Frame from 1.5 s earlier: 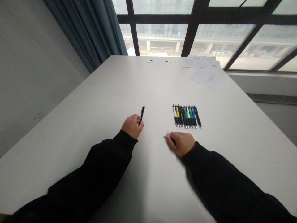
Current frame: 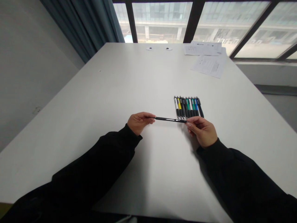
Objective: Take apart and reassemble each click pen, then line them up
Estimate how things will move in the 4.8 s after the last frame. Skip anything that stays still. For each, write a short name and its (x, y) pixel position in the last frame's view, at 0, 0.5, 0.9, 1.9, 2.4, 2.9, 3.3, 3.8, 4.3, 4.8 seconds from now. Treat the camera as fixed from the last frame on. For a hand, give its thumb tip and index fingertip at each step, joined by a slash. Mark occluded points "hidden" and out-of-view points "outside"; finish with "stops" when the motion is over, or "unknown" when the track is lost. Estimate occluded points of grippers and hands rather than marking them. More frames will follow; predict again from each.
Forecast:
black click pen barrel: (170, 120) (171, 121) (171, 122) (171, 124) (173, 129) (174, 139) (153, 131) (150, 142) (151, 139) (152, 138)
silver pen tip cone: hidden hidden hidden hidden hidden (162, 155) (171, 135) (170, 139) (171, 138) (173, 137)
left hand: (155, 120)/(155, 117) (156, 118)/(154, 119) (156, 118)/(153, 122) (155, 117)/(150, 130) (160, 127)/(153, 139) (170, 154)/(172, 150) (169, 140)/(166, 134) (169, 142)/(157, 144) (169, 139)/(160, 144) (168, 139)/(160, 145)
right hand: (186, 123)/(188, 122) (188, 122)/(188, 125) (188, 122)/(189, 127) (188, 119)/(190, 132) (190, 119)/(191, 136) (187, 123)/(183, 139) (174, 134)/(173, 146) (172, 138)/(170, 149) (172, 137)/(171, 146) (173, 142)/(173, 135)

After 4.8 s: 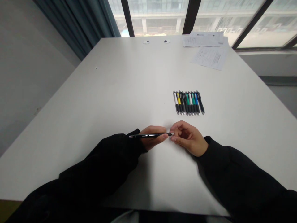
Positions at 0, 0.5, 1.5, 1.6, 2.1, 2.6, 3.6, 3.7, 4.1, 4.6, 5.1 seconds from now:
black click pen barrel: (150, 135) (149, 134) (150, 132) (150, 131) (147, 127) (147, 125) (144, 122) (145, 122) (145, 122) (148, 125) (146, 122)
silver pen tip cone: (172, 134) (172, 133) (171, 133) (171, 133) (174, 133) (176, 128) (177, 126) stops
thin ink refill: hidden hidden hidden hidden (168, 131) (169, 130) (167, 129) (168, 130) (168, 129) (172, 131) (175, 129)
left hand: (168, 136)/(160, 141) (168, 135)/(163, 142) (168, 133)/(169, 141) (167, 133)/(168, 142) (164, 128)/(169, 133) (163, 125)/(168, 133) (160, 124)/(164, 131) (160, 124)/(164, 131) (160, 124)/(164, 131) (165, 125)/(170, 133) (161, 122)/(165, 130)
right hand: (172, 139)/(172, 131) (172, 137)/(171, 132) (173, 136)/(171, 137) (173, 137)/(171, 136) (176, 137)/(175, 134) (180, 130)/(176, 128) (185, 135)/(184, 135) (186, 134)/(184, 134) (183, 133)/(182, 130) (180, 137)/(175, 133) (187, 134)/(186, 133)

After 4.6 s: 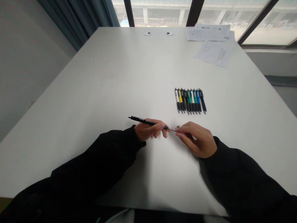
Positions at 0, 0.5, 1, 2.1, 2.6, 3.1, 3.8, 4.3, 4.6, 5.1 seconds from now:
black click pen barrel: (148, 123) (145, 120) (145, 119) (145, 119) (151, 125) (162, 135) (179, 129) stops
thin ink refill: (172, 130) (175, 128) (178, 128) stops
left hand: (165, 124)/(170, 131) (161, 121)/(165, 128) (160, 120)/(164, 128) (162, 120)/(165, 128) (167, 127)/(172, 133) (172, 144)/(173, 132) (163, 128)/(167, 127) (164, 129)/(165, 128) (164, 127)/(165, 128) (163, 126)/(162, 125)
right hand: (180, 136)/(176, 133) (188, 133)/(187, 133) (190, 132)/(188, 131) (190, 131)/(189, 131) (186, 137)/(185, 130) (184, 142)/(180, 140) (194, 134)/(193, 133) stops

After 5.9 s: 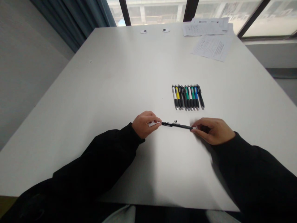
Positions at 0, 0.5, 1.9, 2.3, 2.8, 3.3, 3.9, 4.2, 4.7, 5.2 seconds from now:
black click pen barrel: (177, 125) (178, 126) (168, 140) (169, 142) (169, 144) (170, 145) (170, 142) stops
thin ink refill: (177, 124) (177, 124) (184, 119) (197, 123) (193, 126) (185, 132) hidden hidden hidden hidden
left hand: (160, 123)/(161, 122) (159, 125)/(161, 125) (170, 150)/(172, 143) (171, 152)/(175, 145) (172, 153)/(175, 146) (173, 155)/(176, 147) (176, 148)/(176, 144) (175, 147)/(175, 144) (173, 142)/(176, 146) (174, 142)/(176, 144)
right hand: (194, 130)/(193, 128) (195, 130)/(198, 131) (196, 127)/(196, 125) (211, 115)/(208, 117) (203, 118)/(203, 120) (185, 131)/(187, 134) (186, 129)/(186, 131) (187, 131)/(184, 130) (187, 131)/(180, 126) (188, 129)/(188, 128)

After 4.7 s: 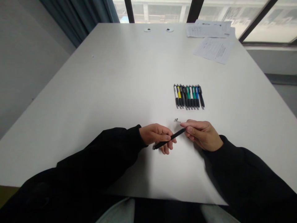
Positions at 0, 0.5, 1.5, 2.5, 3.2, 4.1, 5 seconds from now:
small metal pen spring: (178, 121) (178, 121) (178, 121) (182, 125) (186, 127) (186, 127) (186, 130)
right hand: (187, 129)/(181, 124) (189, 127)/(189, 126) (190, 130)/(183, 122) (183, 128)/(181, 129) (186, 129)/(185, 128) (192, 123)/(190, 123) (186, 135)/(180, 124)

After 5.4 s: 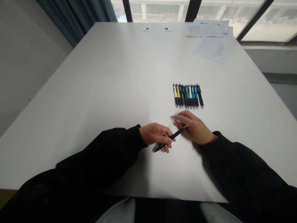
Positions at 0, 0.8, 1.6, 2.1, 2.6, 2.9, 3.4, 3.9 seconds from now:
silver pen tip cone: (179, 120) (188, 125) (185, 131) (182, 134) (183, 134) (183, 132) (184, 129) (184, 125)
left hand: (174, 143)/(175, 142) (174, 142)/(174, 141) (173, 143)/(172, 145) (174, 145)/(171, 147) (174, 145)/(170, 146) (175, 145)/(170, 146) (174, 148)/(170, 146) (174, 141)/(174, 140)
right hand: (178, 124)/(172, 118) (189, 127)/(188, 123) (184, 135)/(183, 132) (181, 136)/(185, 139) (184, 135)/(186, 138) (182, 136)/(185, 138) (180, 137)/(192, 145) (182, 136)/(183, 135)

